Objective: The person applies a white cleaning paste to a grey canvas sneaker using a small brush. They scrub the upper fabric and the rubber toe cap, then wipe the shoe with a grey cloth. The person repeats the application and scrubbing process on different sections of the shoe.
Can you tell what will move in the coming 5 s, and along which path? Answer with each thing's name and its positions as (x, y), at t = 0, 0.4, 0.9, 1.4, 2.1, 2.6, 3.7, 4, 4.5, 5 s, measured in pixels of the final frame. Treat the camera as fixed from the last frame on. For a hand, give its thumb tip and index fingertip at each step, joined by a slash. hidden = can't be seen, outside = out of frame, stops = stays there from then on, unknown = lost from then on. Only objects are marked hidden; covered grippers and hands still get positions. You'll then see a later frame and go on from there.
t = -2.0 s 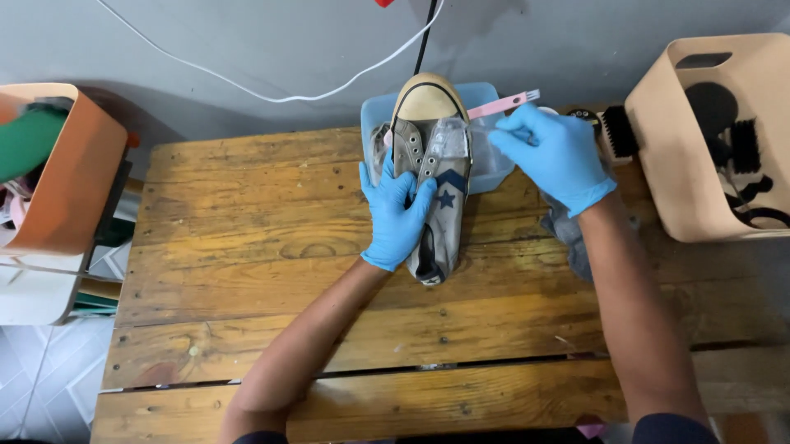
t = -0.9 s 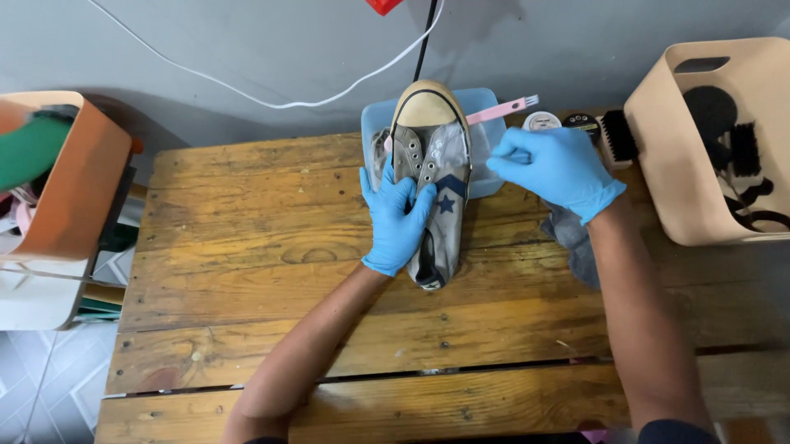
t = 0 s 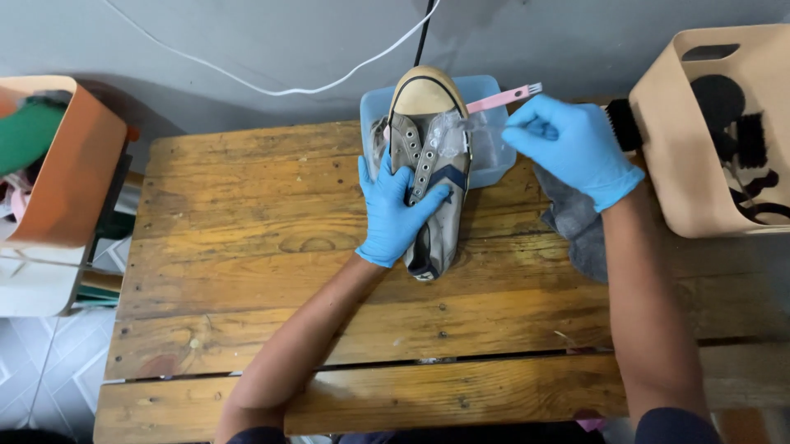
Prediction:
clear toothbrush: (491, 126) (523, 119) (502, 185) (499, 194) (499, 194) (499, 194) (499, 194) (506, 165) (513, 156) (520, 146)
grey cloth: (576, 220) (576, 220) (576, 220) (558, 196) (414, 194) (398, 179) (562, 198) stops
left hand: (447, 185)/(408, 197) (434, 180)/(424, 182) (437, 178)/(410, 197) (433, 179)/(407, 195) (427, 186)/(405, 197) (427, 175)/(411, 185) (434, 182)/(406, 197) stops
right hand: (508, 132)/(513, 123) (547, 121)/(546, 136) (505, 201)/(503, 197) (569, 201)/(583, 160) (434, 197)/(446, 146) (424, 173)/(428, 124) (499, 198)/(521, 179) (505, 164)/(516, 166) (474, 131)/(479, 127) (524, 143)/(536, 153)

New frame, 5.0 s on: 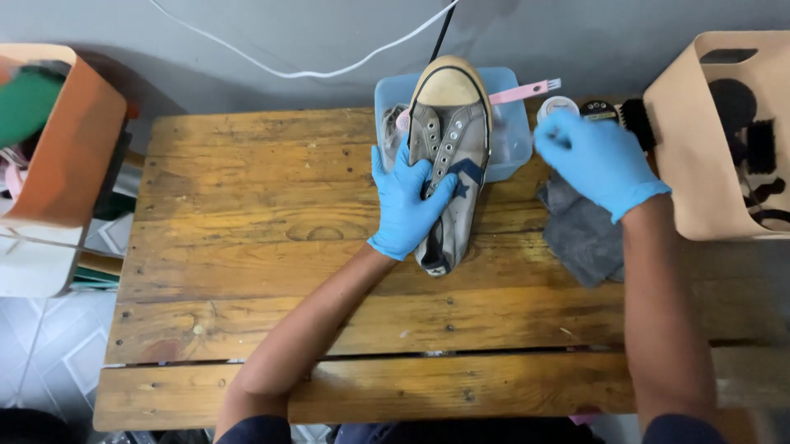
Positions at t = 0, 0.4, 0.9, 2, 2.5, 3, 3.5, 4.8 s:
clear toothbrush: (544, 144) (552, 135) (491, 166) (504, 165) (490, 165) (500, 157) (515, 154) (489, 169)
right hand: (548, 140)/(559, 151) (569, 144)/(564, 139) (505, 172)/(503, 160) (518, 170)/(521, 161) (502, 168)/(505, 163) (510, 162)/(515, 152) (529, 160)/(530, 149) (496, 173)/(504, 165)

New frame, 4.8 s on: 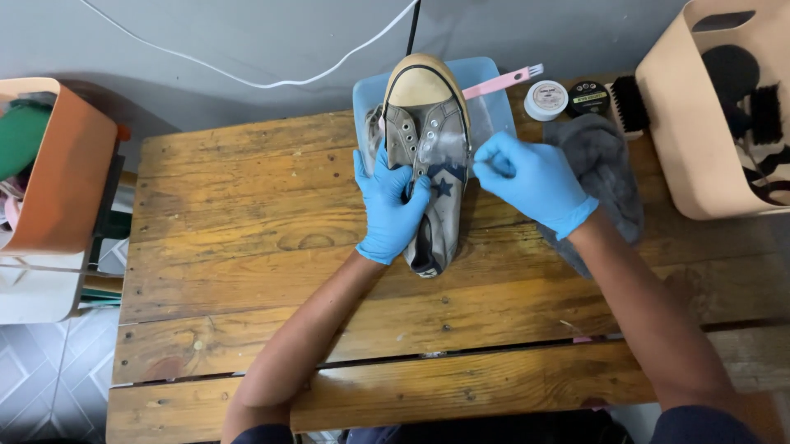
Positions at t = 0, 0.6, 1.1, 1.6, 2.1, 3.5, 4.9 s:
clear toothbrush: (467, 165) (481, 155) (500, 157) (494, 152) (500, 155) (504, 157) (485, 157)
right hand: (479, 167)/(485, 158) (494, 156)/(508, 154) (517, 159)/(520, 149) (512, 152)/(520, 144) (524, 151)/(544, 171) (531, 155)/(540, 168) (503, 155)/(509, 155)

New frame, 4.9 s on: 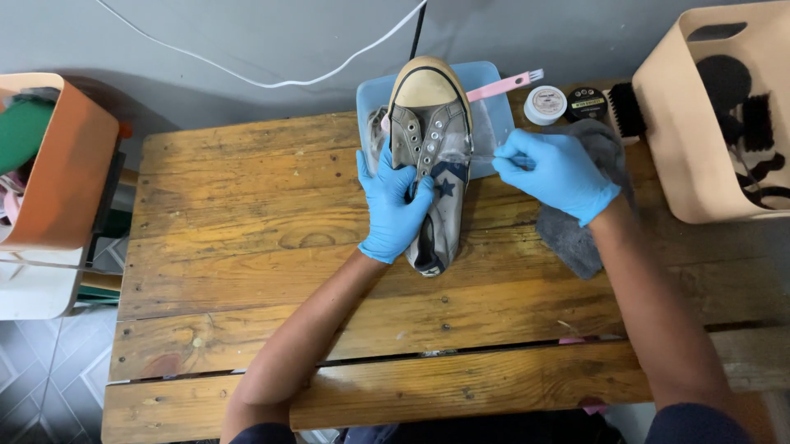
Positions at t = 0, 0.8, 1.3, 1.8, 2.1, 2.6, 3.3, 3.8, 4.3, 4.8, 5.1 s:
clear toothbrush: (486, 158) (478, 157) (488, 151) (482, 151) (466, 162) (529, 105) (513, 112) (533, 141) (496, 145) (489, 145) (496, 146)
right hand: (504, 156)/(510, 156) (494, 153)/(502, 158) (504, 151)/(509, 148) (498, 143)/(502, 145) (484, 162)/(490, 167) (549, 122)/(547, 108) (531, 118)/(531, 111) (557, 136)/(576, 151) (517, 149)/(512, 132) (510, 140)/(503, 131) (515, 148)/(510, 140)

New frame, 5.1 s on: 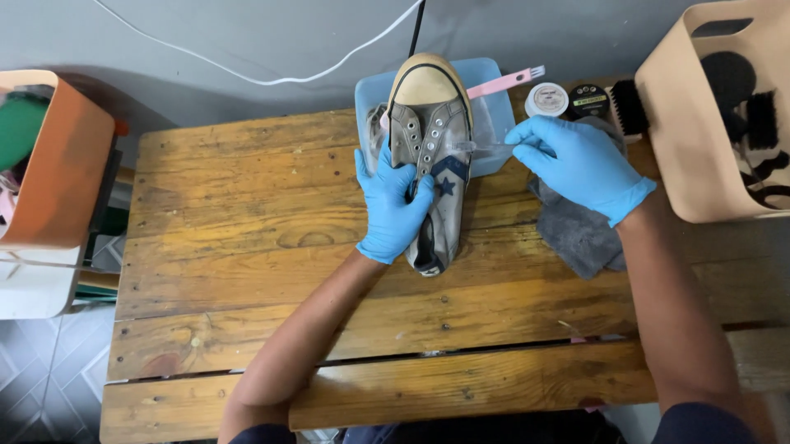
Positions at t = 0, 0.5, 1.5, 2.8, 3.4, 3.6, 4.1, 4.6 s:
clear toothbrush: (499, 147) (469, 194) (471, 168) (475, 145) (481, 146) (489, 137) (493, 142) (489, 144)
right hand: (518, 149)/(513, 141) (477, 227)/(476, 194) (475, 205)/(477, 169) (486, 172)/(481, 154) (498, 144)/(502, 146) (508, 139)/(513, 143) (515, 141)/(518, 145) (512, 144)/(516, 145)

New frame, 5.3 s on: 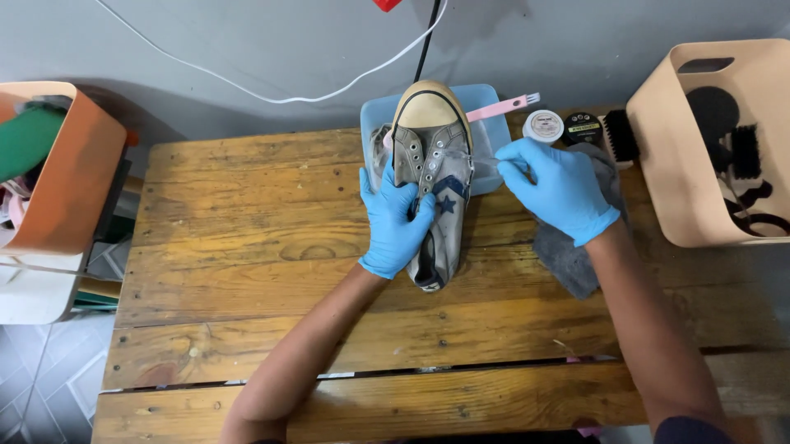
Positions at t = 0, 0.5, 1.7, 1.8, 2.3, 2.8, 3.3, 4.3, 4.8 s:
clear toothbrush: (490, 160) (474, 175) (476, 168) (476, 171) (476, 174) (483, 165) (499, 163) (503, 183) (500, 185)
right hand: (509, 163)/(509, 160) (488, 175)/(496, 185) (496, 174)/(501, 176) (493, 175)/(499, 177) (494, 177)/(499, 179) (501, 166)/(502, 164) (516, 163)/(521, 161) (526, 183)/(534, 185) (529, 188)/(536, 204)

